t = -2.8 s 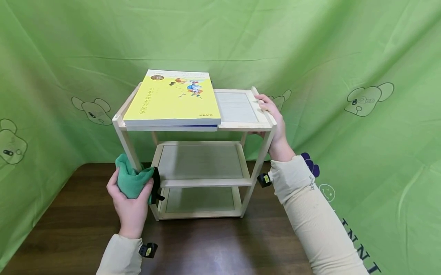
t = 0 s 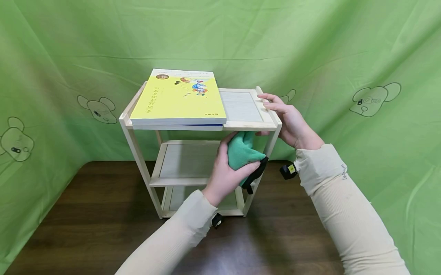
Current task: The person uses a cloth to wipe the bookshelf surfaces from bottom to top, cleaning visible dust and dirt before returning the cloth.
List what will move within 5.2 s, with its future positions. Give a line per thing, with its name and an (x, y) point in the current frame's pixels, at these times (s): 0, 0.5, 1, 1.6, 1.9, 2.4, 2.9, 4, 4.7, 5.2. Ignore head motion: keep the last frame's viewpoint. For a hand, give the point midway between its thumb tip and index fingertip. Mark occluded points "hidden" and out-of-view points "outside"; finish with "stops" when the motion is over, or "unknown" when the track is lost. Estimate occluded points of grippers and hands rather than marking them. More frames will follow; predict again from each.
green cleaning cloth: (246, 156) (262, 150) (269, 149) (269, 149) (268, 150) (264, 157) (261, 164) stops
left hand: (251, 146) (266, 133) (277, 133) (278, 134) (278, 137) (274, 148) (272, 156) stops

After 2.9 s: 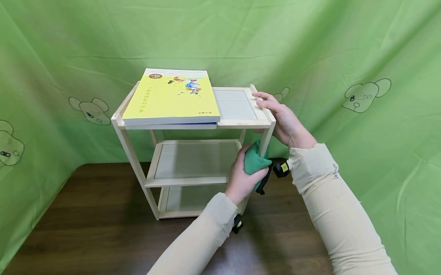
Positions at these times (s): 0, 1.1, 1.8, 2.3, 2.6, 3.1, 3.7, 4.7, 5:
green cleaning cloth: (256, 162) (257, 164) (257, 163) (256, 163) (256, 160) (257, 154) (263, 144) (260, 152) (257, 161)
left hand: (267, 154) (266, 156) (266, 156) (265, 155) (265, 153) (266, 146) (270, 130) (267, 146) (264, 156)

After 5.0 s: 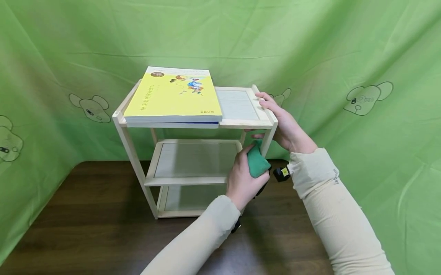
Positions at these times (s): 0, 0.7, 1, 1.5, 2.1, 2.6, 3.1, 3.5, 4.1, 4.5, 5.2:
green cleaning cloth: (258, 162) (255, 167) (254, 168) (252, 164) (270, 144) (276, 92) (262, 86) (264, 95) (245, 95) (237, 91) (237, 88)
left hand: (265, 156) (262, 163) (262, 164) (261, 162) (282, 147) (287, 94) (276, 90) (275, 100) (273, 106) (261, 102) (265, 97)

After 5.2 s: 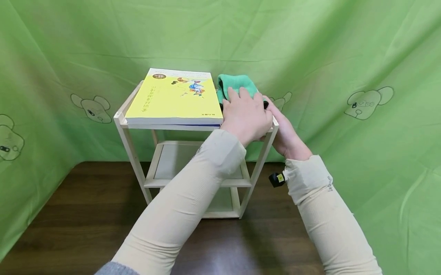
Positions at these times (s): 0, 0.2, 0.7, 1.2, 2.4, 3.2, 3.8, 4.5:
green cleaning cloth: (238, 90) (239, 91) (238, 93) (243, 98) (242, 98) (236, 91) (236, 89) (239, 92)
left hand: (266, 100) (267, 105) (269, 108) (272, 121) (270, 115) (264, 101) (264, 107) (263, 113)

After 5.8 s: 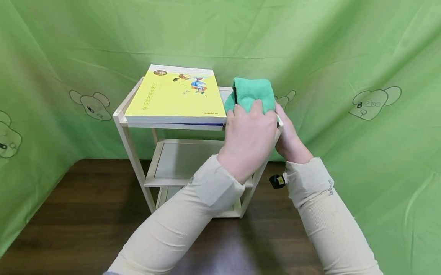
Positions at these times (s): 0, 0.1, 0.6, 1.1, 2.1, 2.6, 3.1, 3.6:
green cleaning cloth: (252, 97) (251, 97) (250, 94) (246, 92) (258, 92) stops
left hand: (273, 124) (274, 123) (272, 120) (268, 115) (271, 121) stops

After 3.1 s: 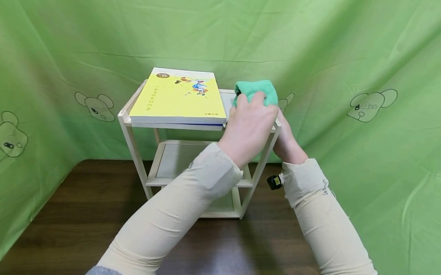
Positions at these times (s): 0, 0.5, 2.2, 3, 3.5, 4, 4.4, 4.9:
green cleaning cloth: (256, 95) (258, 96) (271, 147) (243, 181) (226, 205) (219, 232) (212, 246) (208, 249)
left hand: (272, 118) (272, 120) (271, 178) (242, 212) (223, 234) (213, 259) (208, 272) outside

